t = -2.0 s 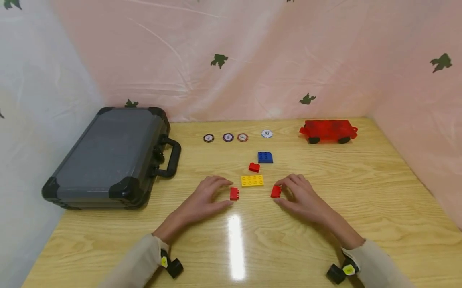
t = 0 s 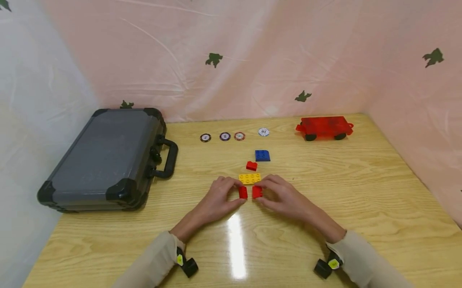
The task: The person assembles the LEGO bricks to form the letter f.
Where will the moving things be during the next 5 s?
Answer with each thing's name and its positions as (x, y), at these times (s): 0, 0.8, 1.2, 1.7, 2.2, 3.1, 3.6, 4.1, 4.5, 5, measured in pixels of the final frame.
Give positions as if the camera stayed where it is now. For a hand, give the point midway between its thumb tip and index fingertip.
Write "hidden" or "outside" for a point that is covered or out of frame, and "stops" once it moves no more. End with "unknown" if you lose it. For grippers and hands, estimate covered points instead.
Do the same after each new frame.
small red LEGO brick: (257, 192) (248, 192) (246, 191) stops
right hand: (256, 194) (247, 193) (244, 193) (244, 194) (244, 194) (242, 193) (242, 193) (253, 181) stops

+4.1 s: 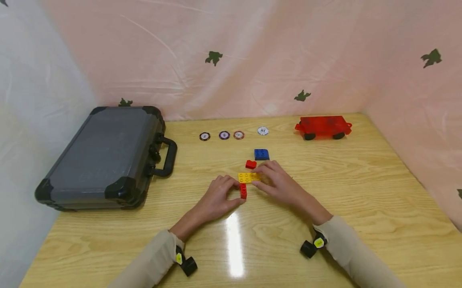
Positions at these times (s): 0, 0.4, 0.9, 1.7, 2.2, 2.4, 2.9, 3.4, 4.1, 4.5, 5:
flat yellow LEGO plate: (249, 178) (249, 178) (250, 177) (252, 173) (250, 178) (249, 180) (246, 185) stops
right hand: (253, 180) (253, 179) (254, 179) (256, 177) (255, 181) (254, 183) (252, 187) (252, 188) (251, 189) (251, 188) (256, 169)

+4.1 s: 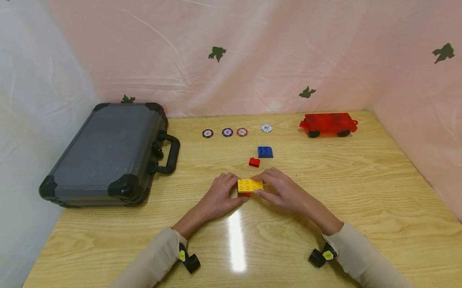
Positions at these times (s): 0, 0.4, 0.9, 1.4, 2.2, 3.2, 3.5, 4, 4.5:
small red LEGO brick: (254, 162) (254, 162) (254, 162) (253, 162) (254, 163) (252, 176) (250, 179) (249, 182) (248, 183)
right hand: (254, 188) (255, 187) (260, 167) (256, 165) (254, 164) (252, 178) (251, 180) (249, 184) (248, 185)

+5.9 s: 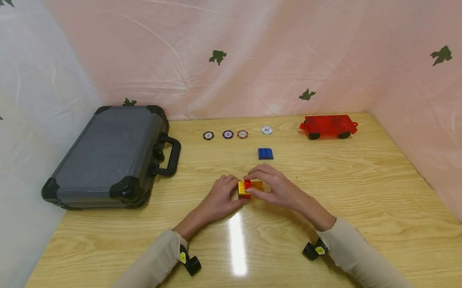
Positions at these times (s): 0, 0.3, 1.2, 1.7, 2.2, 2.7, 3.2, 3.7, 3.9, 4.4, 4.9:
right hand: (248, 186) (249, 186) (249, 186) (256, 175) (266, 160) (269, 153) (266, 153) (266, 154) (265, 154) (268, 155) (268, 158)

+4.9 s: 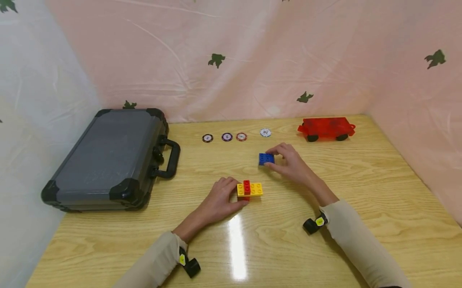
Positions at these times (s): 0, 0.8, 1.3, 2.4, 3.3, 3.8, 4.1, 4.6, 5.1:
blue curved LEGO brick: (266, 159) (264, 168) (259, 173) (254, 182) stops
right hand: (267, 159) (265, 169) (260, 175) (255, 185) stops

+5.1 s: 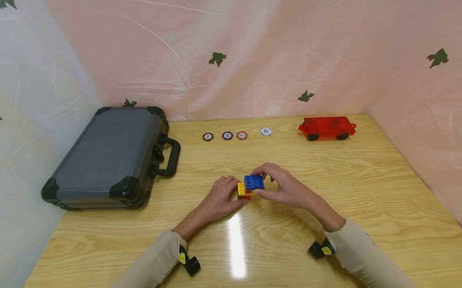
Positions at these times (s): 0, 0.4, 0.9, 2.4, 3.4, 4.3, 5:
small red LEGO brick: (247, 198) (247, 198) (247, 198) (246, 199) (246, 187) (245, 182) (245, 182)
small red LEGO brick: hidden hidden hidden (247, 195) (246, 180) (245, 175) (245, 175)
flat yellow LEGO plate: (245, 192) (247, 193) (249, 193) (251, 190) (249, 173) (248, 168) (248, 168)
small red LEGO brick: (248, 192) (248, 192) (248, 191) (248, 190) (246, 169) (244, 163) (244, 164)
blue curved LEGO brick: (254, 182) (254, 182) (254, 183) (254, 180) (251, 161) stops
left hand: (247, 195) (246, 195) (246, 195) (240, 189) (240, 173) (240, 169) (239, 169)
right hand: (254, 184) (260, 185) (261, 190) (261, 189) (257, 173) (256, 169) (255, 169)

